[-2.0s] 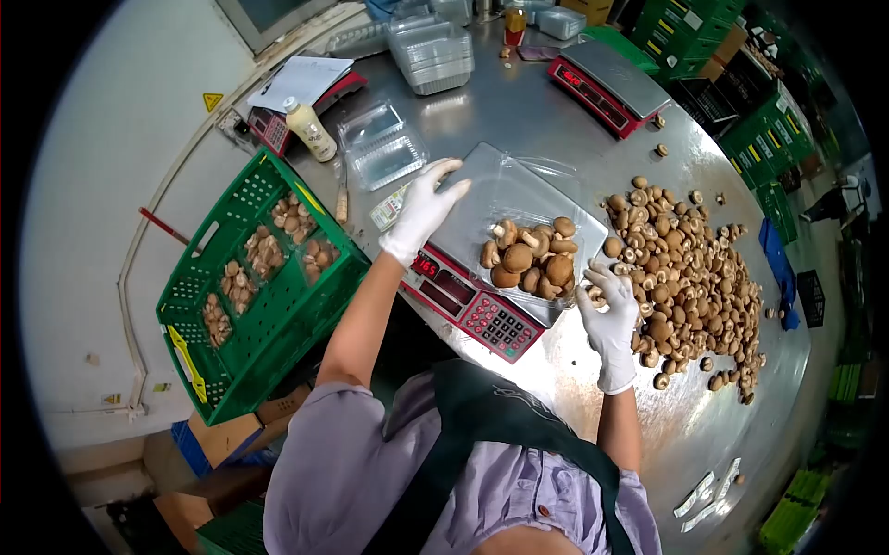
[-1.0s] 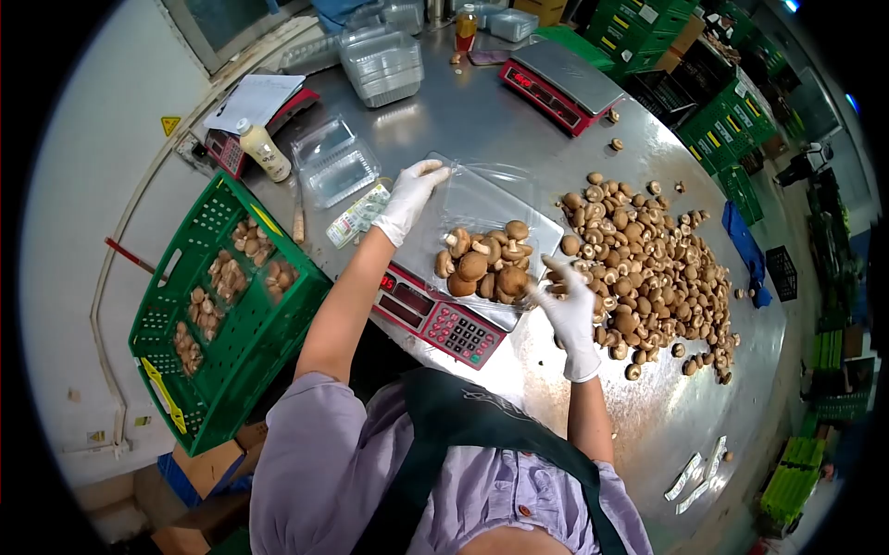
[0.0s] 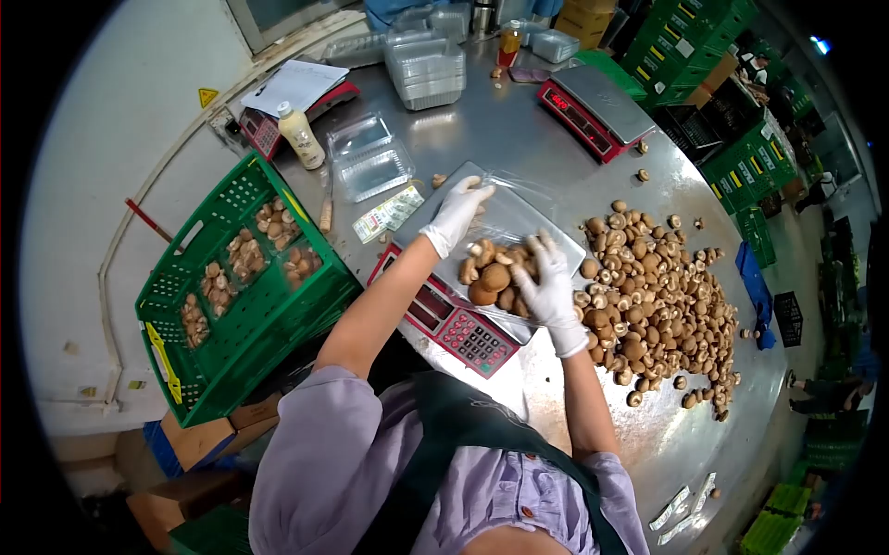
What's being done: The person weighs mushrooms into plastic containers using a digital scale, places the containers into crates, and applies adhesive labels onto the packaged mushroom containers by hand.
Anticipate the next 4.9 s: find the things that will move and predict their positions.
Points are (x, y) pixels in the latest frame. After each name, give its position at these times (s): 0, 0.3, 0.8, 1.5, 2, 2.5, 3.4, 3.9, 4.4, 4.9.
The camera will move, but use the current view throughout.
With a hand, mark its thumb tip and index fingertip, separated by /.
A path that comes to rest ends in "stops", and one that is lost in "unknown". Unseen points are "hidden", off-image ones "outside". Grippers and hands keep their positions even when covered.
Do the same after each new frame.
clear plastic clamshell container: (500, 266) (501, 268) (505, 275) (515, 272) (515, 278) (492, 347) (265, 297) (255, 285) hidden hidden
left hand: (493, 189)/(482, 183) (472, 178)/(481, 174) (462, 282)/(461, 280) (444, 281)/(444, 283) (441, 297)/(443, 284) (436, 304)/(444, 275) (254, 309)/(254, 315) (355, 184)/(354, 180) (371, 189)/(372, 192) (374, 191)/(375, 192)
right hand: (515, 267)/(533, 239) (516, 273)/(527, 245) (562, 304)/(568, 288) (533, 309)/(534, 312) (541, 326)/(546, 320) (519, 355)/(520, 346) (448, 346)/(443, 341) (492, 345)/(490, 342) (523, 365)/(518, 363) (526, 363)/(521, 359)

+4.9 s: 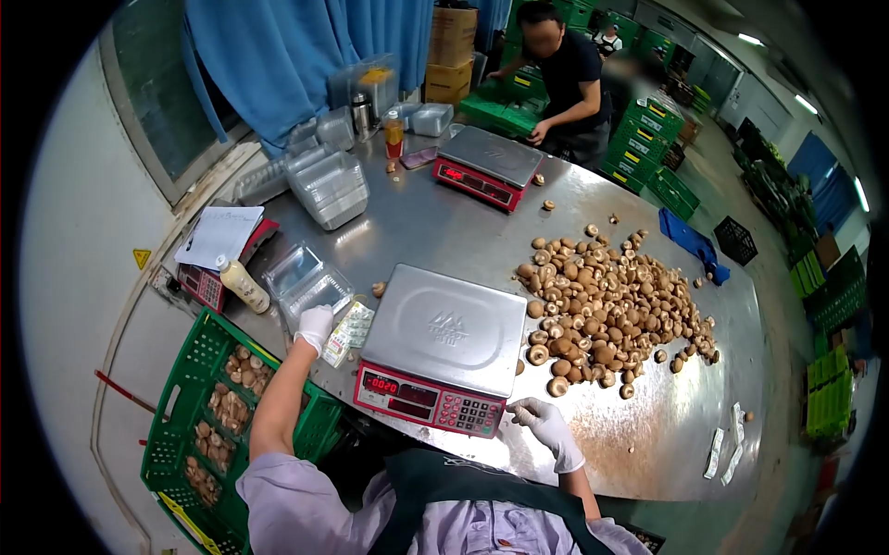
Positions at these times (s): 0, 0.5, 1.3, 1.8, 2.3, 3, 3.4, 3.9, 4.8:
clear plastic clamshell container: (308, 284) (307, 287) (310, 282) (431, 316) (450, 324) (447, 331) stops
handful of brown mushrooms: hidden hidden hidden hidden hidden hidden (583, 362) (584, 360) (554, 407)
left hand: (325, 317)/(326, 318) (318, 311)/(320, 309) (313, 294)/(311, 292) (431, 356)/(429, 354) (482, 389)/(475, 373) (567, 394)/(548, 349) (601, 372)/(590, 329) (608, 376)/(607, 342) (570, 429)/(571, 399)

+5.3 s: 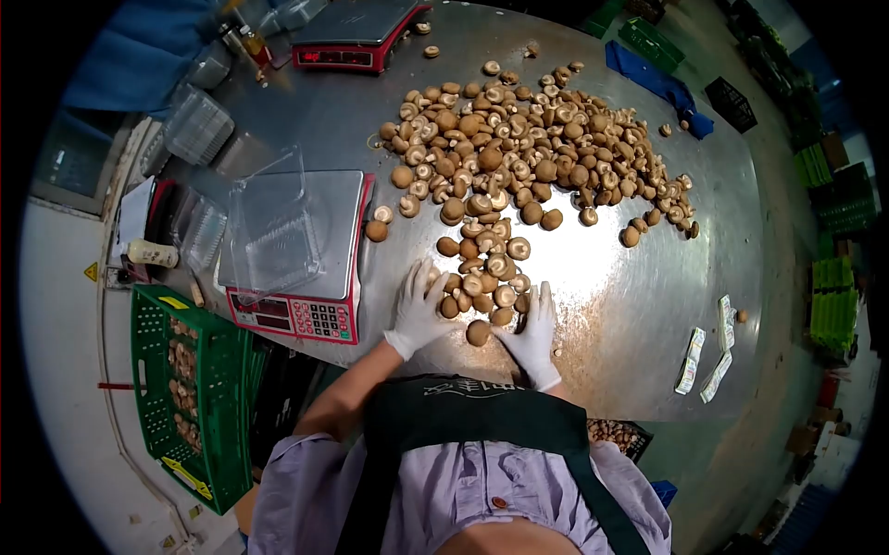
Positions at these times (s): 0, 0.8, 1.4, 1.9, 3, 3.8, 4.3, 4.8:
handful of brown mushrooms: (481, 291) (486, 266) (481, 265) (280, 239) (274, 254) stops
small handful of brown mushrooms: hidden hidden hidden hidden hidden (476, 267) (358, 281) (252, 285)
left hand: (459, 325)/(448, 272) (473, 291)/(487, 236) (470, 276)/(480, 239) (280, 263)/(262, 212) (438, 306)/(441, 267) (464, 277)/(463, 258) (356, 293)/(346, 270) (267, 298)/(233, 258)
right hand: (493, 329)/(533, 287) (486, 295)/(499, 241) (484, 290)/(488, 254) (300, 265)/(284, 223) (460, 297)/(503, 256) (461, 287)/(475, 249) (461, 302)/(472, 283) (483, 307)/(495, 285)

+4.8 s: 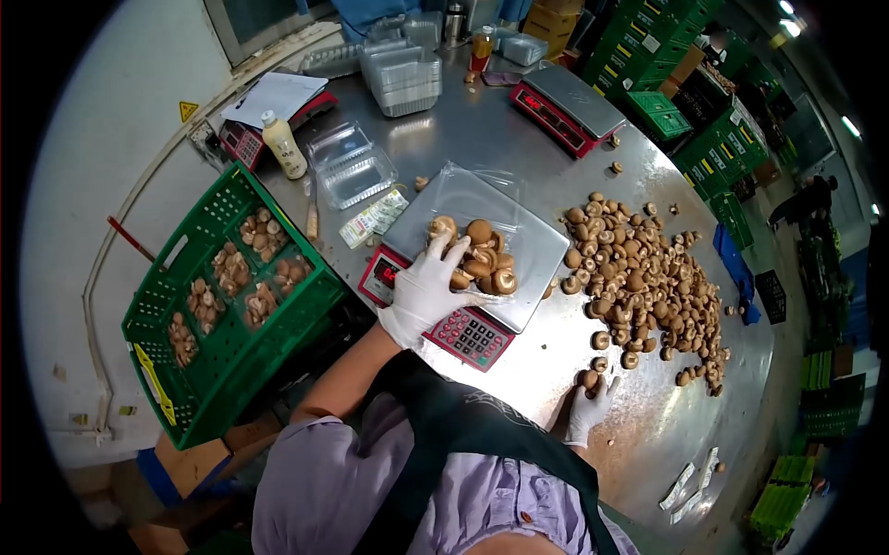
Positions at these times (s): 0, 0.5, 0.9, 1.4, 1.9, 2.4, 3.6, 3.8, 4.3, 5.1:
left hand: (475, 297)/(464, 241) (412, 262)/(405, 217) (462, 284)/(472, 231) (474, 280)/(472, 230) (404, 180)/(419, 183) (409, 180)/(420, 185) (446, 178)/(439, 175) (436, 167)/(442, 170) (439, 268)/(447, 255) (429, 299)/(426, 291)
right hand: (583, 386)/(601, 375) (587, 352)/(604, 343) (578, 345)/(590, 333) (564, 339)/(588, 325) (485, 313)/(490, 281) (582, 288)/(595, 281) (510, 291)/(520, 273) (513, 284)/(517, 269) (553, 283)/(554, 276) (522, 304)/(526, 299)

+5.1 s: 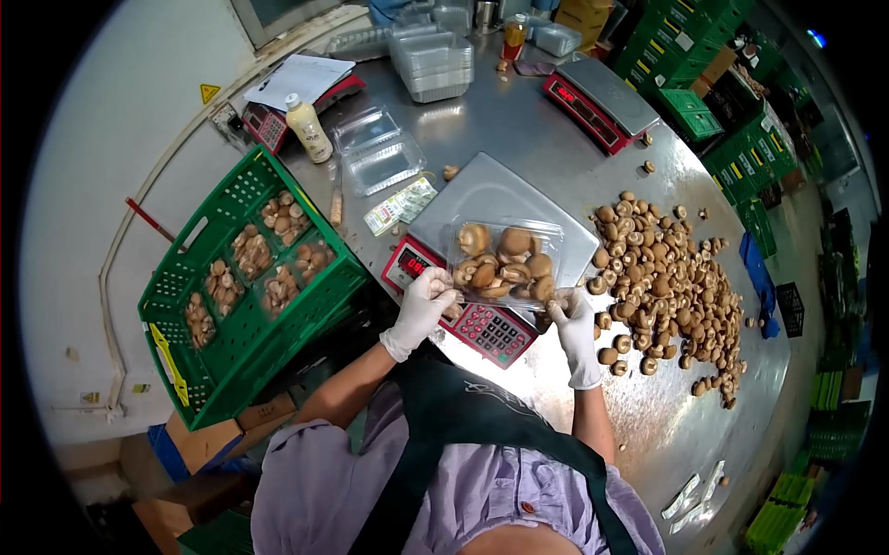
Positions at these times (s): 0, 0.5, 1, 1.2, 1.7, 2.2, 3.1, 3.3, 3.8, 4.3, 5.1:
clear plastic clamshell container: (504, 261) (447, 348) (232, 326) (208, 309) (245, 323) (245, 323) hidden hidden hidden hidden hidden
clear plastic clamshell container: (378, 150) (378, 150) (378, 150) (378, 150) (378, 150) (378, 149) (380, 148) (379, 147) (387, 148) (389, 145) (442, 134)
handful of brown mushrooms: (503, 262) (450, 346) (252, 319) (217, 308) (244, 323) (244, 323) hidden hidden hidden hidden hidden
left hand: (454, 294)/(451, 285) (419, 339)/(398, 283) (222, 297)/(240, 289) (187, 294)/(199, 292) (262, 221)/(259, 223) (381, 190)/(379, 188) (381, 186)/(382, 180) (377, 181)/(380, 176) (374, 180)/(380, 178) (380, 170)/(378, 166) (421, 162)/(430, 155)
right hand: (548, 304)/(552, 299) (502, 318)/(515, 319) (393, 363)/(384, 348) (437, 345)/(432, 336) (475, 350)/(474, 345) (515, 371)/(514, 365) (524, 375)/(522, 370) (526, 375)/(524, 370) (526, 376)/(523, 371) (537, 380)/(533, 376) (565, 398)/(562, 394)

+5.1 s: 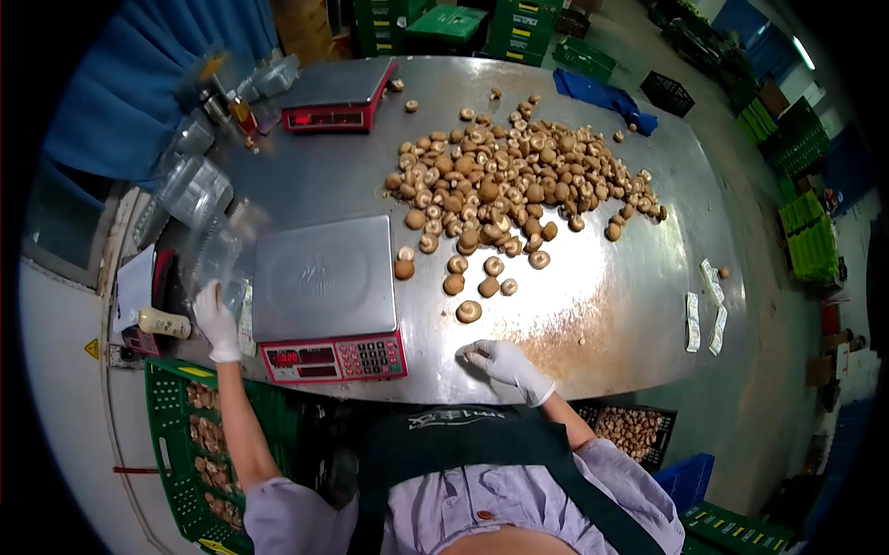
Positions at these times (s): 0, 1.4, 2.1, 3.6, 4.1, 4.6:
clear plastic clamshell container: (218, 257) (315, 291) stops
handful of brown mushrooms: hidden (517, 223) (518, 263) (538, 308) (536, 313) (538, 300)
left hand: (216, 294)/(216, 284) (520, 244)/(496, 200) (520, 290)/(518, 268) (524, 338)/(525, 294) (523, 323)/(529, 266) (523, 324)/(532, 270)
right hand: (470, 357)/(469, 354) (569, 188)/(575, 173) (530, 273)/(530, 259) (539, 338)/(556, 304) (531, 358)/(553, 315) (538, 329)/(549, 279)

